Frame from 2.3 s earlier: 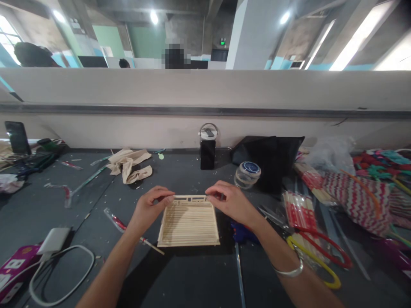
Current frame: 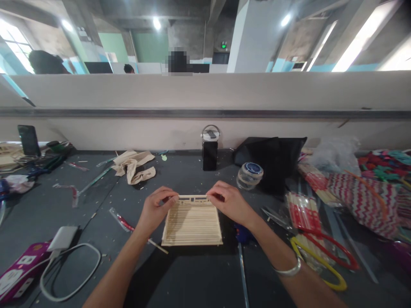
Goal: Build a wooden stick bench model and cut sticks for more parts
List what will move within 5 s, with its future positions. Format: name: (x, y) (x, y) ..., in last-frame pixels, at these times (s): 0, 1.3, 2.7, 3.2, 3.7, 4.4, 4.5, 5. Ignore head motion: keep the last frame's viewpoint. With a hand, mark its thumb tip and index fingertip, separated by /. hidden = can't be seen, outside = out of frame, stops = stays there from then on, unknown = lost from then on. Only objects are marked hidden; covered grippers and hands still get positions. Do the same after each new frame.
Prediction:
left hand: (177, 197)/(180, 198) (177, 197)/(180, 197) (177, 199)/(179, 199) (177, 199)/(178, 198) (177, 191)/(178, 189) (179, 196)/(180, 196) stops

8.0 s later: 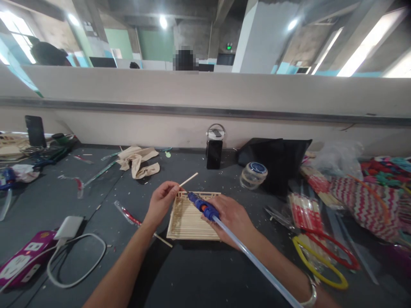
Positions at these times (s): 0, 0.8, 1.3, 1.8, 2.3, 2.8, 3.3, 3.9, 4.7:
blue hot glue gun: (205, 208) (201, 210) (203, 211) (200, 211) (201, 211) (204, 211) (207, 211) (212, 213) (219, 213)
right hand: (204, 216)/(203, 207) (206, 217)/(201, 208) (207, 217)/(202, 207) (206, 217)/(202, 210) (208, 217)/(203, 210) (210, 216)/(206, 209) (213, 219)/(207, 209) (216, 221)/(212, 212) (224, 221)/(219, 212)

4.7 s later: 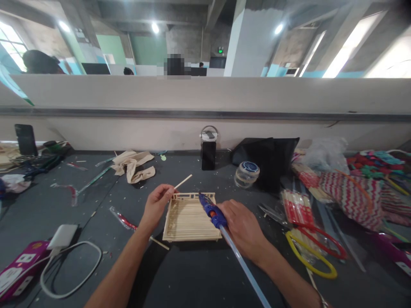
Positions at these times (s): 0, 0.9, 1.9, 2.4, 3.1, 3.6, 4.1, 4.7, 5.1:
blue hot glue gun: (213, 212) (226, 211) (219, 203) (225, 204) (230, 204) (234, 205) (227, 203) (215, 202) (212, 202)
right hand: (218, 220)/(214, 212) (224, 217)/(223, 212) (214, 209)/(212, 205) (220, 210)/(218, 207) (224, 211)/(223, 206) (228, 212)/(227, 210) (221, 211)/(219, 207) (211, 209)/(207, 204) (208, 208)/(206, 204)

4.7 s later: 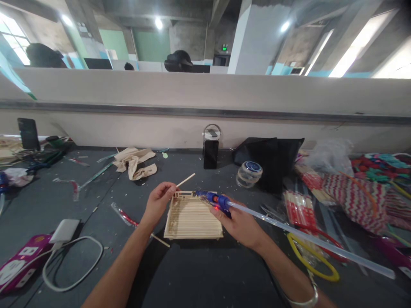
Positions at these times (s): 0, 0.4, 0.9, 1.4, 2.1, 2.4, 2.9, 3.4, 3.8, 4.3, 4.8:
short thin wooden stick: (185, 181) (185, 180) (185, 181) (185, 181) (185, 181) (190, 185) (197, 189) (200, 189) (197, 191) stops
blue hot glue gun: (218, 201) (215, 201) (210, 199) (206, 199) (213, 198) (240, 187) (236, 211) (234, 219) stops
left hand: (176, 187)/(178, 191) (176, 188)/(178, 191) (176, 188)/(177, 191) (176, 188)/(178, 191) (176, 188)/(177, 191) (178, 190)/(178, 189) (185, 191)/(186, 192) (185, 191)/(187, 192) (185, 191)/(186, 192) stops
right hand: (213, 208)/(209, 203) (210, 207)/(208, 203) (206, 207)/(201, 198) (201, 206)/(198, 199) (210, 206)/(206, 200) (229, 196)/(231, 193) (245, 217)/(235, 207) (217, 194)/(212, 188) (211, 192)/(208, 193) stops

